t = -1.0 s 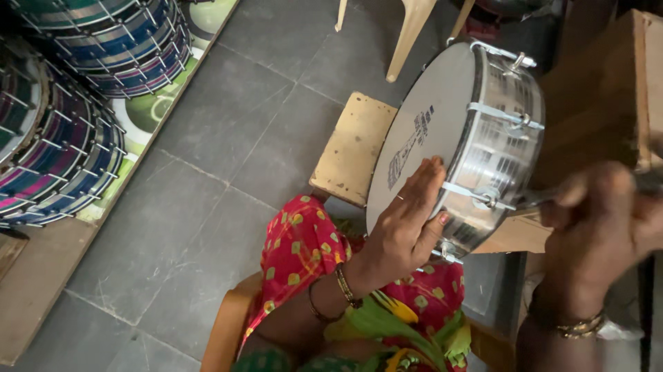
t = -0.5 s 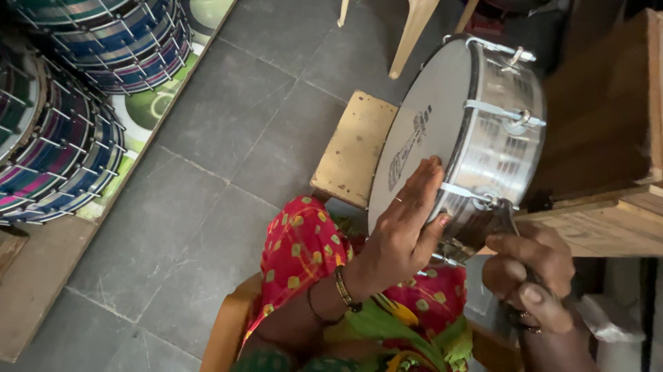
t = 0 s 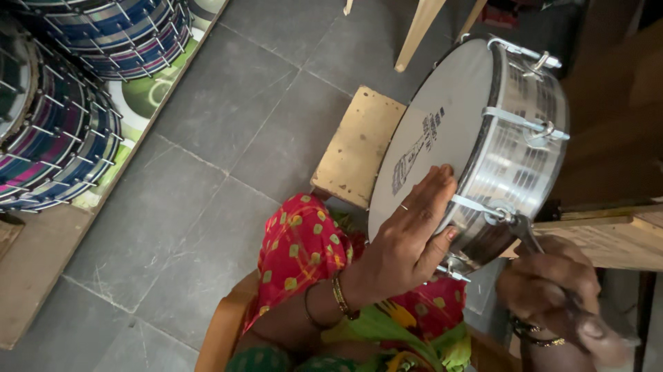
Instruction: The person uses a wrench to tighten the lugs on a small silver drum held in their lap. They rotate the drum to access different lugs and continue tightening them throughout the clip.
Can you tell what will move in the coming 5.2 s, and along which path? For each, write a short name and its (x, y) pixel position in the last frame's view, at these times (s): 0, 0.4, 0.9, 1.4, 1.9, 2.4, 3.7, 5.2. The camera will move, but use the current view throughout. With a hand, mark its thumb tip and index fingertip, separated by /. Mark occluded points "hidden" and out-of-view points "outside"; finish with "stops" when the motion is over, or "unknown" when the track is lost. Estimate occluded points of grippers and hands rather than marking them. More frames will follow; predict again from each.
small silver drum: (469, 153) (469, 147) (471, 169) (467, 156) (461, 153) (464, 160) (464, 142) (467, 150)
metal wrench: (561, 281) (596, 215) (619, 195) (528, 237) (603, 215) (586, 212) (563, 237) (576, 246)
left hand: (451, 230)/(451, 180) (454, 231)/(454, 181) (457, 221)/(452, 167) (454, 215)/(448, 162) (453, 220)/(453, 167) (458, 212)/(453, 158) (462, 213)/(456, 159) (469, 223)/(469, 163)
right hand: (573, 292)/(540, 269) (598, 233)/(616, 208) (622, 182)/(648, 159) (602, 233)/(619, 220) (611, 203)/(648, 183) (644, 228)/(656, 215) (581, 245)/(557, 243) (593, 243)/(635, 227)

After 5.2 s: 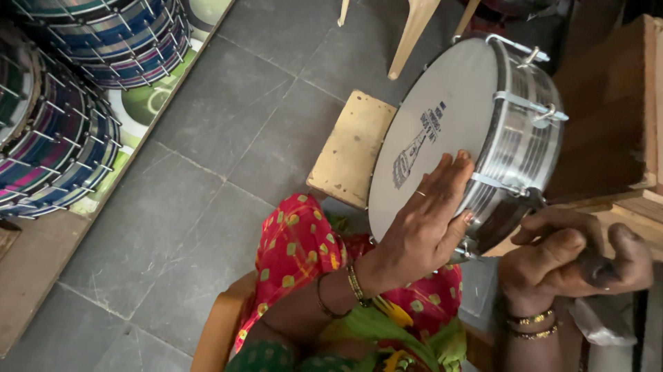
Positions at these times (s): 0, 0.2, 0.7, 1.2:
metal wrench: (568, 236) (592, 221) (591, 198) (569, 234)
right hand: (583, 232)/(620, 216) (612, 204)/(579, 210) (642, 187)/(591, 205) (591, 238)/(617, 240)

